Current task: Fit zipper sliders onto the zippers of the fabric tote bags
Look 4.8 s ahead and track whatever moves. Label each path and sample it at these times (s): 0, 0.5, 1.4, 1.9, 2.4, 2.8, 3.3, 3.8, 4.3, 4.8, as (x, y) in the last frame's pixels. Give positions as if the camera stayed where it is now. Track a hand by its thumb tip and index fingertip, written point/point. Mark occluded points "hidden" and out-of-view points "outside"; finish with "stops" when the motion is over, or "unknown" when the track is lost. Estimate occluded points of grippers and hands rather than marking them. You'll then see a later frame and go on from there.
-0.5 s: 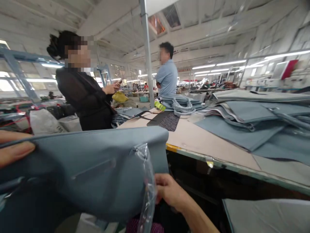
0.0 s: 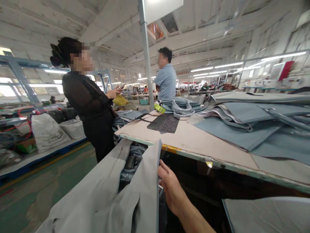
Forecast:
grey-blue tote bag panel with zip pocket: (269, 216) (269, 216) (269, 216) (269, 216) (269, 216) outside outside outside (230, 178) (221, 165)
grey-blue tote bag panel: (109, 197) (140, 178) (102, 178) (150, 178) (171, 205) (171, 201) (173, 204) (171, 199) (179, 185) (184, 176)
right hand: (155, 169)/(155, 162) (159, 181)/(149, 180) (128, 213)/(124, 182) unknown

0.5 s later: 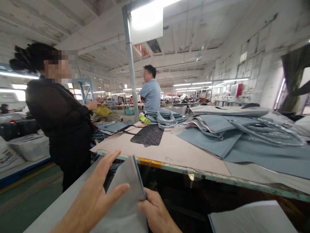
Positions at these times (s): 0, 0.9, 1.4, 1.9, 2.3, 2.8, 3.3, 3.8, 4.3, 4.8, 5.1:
grey-blue tote bag panel with zip pocket: (252, 219) (252, 219) (252, 219) (252, 219) outside outside outside (211, 194) (202, 178) (199, 176) (199, 177)
grey-blue tote bag panel: (119, 207) (62, 219) (131, 204) outside (155, 230) (158, 232) (156, 226) (164, 206) (169, 194) stops
left hand: (127, 173)/(122, 148) (125, 151)/(118, 155) (154, 180)/(150, 177) (188, 210)/(183, 212) (187, 200)/(181, 207) (180, 192)/(181, 199) (187, 191)/(181, 199) (190, 180)/(182, 185) (190, 176)/(184, 182) (192, 178)/(187, 185) (192, 179)/(187, 184)
right hand: (141, 207)/(130, 207) outside/(97, 216) unknown

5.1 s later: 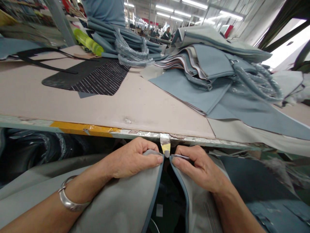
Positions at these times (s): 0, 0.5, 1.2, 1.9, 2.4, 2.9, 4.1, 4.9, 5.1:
grey-blue tote bag panel with zip pocket: (202, 204) (202, 204) (204, 211) (208, 214) (206, 208) (205, 206) (202, 201) (196, 200) (193, 199)
grey-blue tote bag panel: (119, 202) (118, 202) (119, 207) (124, 206) (124, 199) (123, 200) (129, 194) (131, 196) (131, 196)
left hand: (166, 159)/(157, 166) (167, 160)/(158, 165) (168, 161)/(158, 165) (173, 155)/(159, 160) (168, 155)/(158, 161) (167, 157)/(159, 161) (168, 153)/(158, 160) (169, 152)/(158, 159) (169, 162)/(157, 161)
right hand: (174, 159)/(184, 169) (172, 158)/(181, 167) (172, 157)/(181, 165) (172, 157)/(182, 165) (173, 156)/(184, 165) (172, 155)/(183, 165) (172, 152)/(182, 163) (171, 154)/(179, 164) (168, 161)/(175, 166)

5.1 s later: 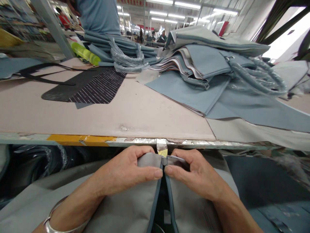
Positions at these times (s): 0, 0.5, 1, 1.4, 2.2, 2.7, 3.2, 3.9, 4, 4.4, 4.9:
grey-blue tote bag panel with zip pocket: (194, 209) (193, 207) (197, 208) (198, 208) (197, 207) (195, 206) (192, 204) (197, 204) stops
grey-blue tote bag panel: (126, 210) (130, 208) (133, 210) (132, 211) (133, 209) stops
left hand: (165, 170)/(155, 168) (166, 164)/(155, 168) (164, 170)/(155, 171) (164, 171)/(156, 172) (164, 169)/(156, 169) (164, 164)/(159, 168) (166, 161)/(160, 166) (165, 170)/(154, 167) stops
right hand: (166, 168)/(174, 173) (166, 166)/(175, 174) (167, 171)/(176, 174) (167, 171)/(177, 175) (167, 169)/(176, 173) (165, 166)/(173, 172) (165, 163)/(175, 169) (167, 170)/(178, 172) (167, 172)/(177, 174) (169, 175)/(178, 176) (166, 171)/(174, 173)

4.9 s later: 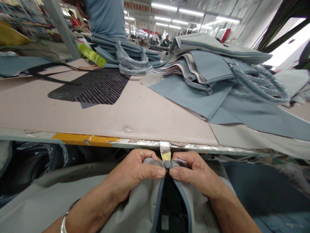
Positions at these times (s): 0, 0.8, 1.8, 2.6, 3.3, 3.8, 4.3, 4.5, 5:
grey-blue tote bag panel with zip pocket: (202, 209) (203, 209) (195, 206) (199, 208) (201, 210) (201, 210) (200, 207) (199, 206) (196, 206)
grey-blue tote bag panel: (137, 210) (138, 209) (137, 205) (138, 207) (138, 208) (138, 209) (140, 205) stops
left hand: (168, 174)/(158, 170) (168, 171)/(158, 170) (171, 165)/(162, 166) (169, 173)/(157, 169) (168, 179)/(159, 173) (168, 176)/(158, 173) (171, 168)/(159, 168) stops
right hand: (170, 174)/(177, 177) (171, 175)/(180, 178) (168, 167)/(177, 173) (170, 173)/(180, 177) (171, 177)/(175, 180) (170, 175)/(178, 178) (168, 173)/(179, 176) (168, 169)/(179, 175) (168, 167)/(178, 173)

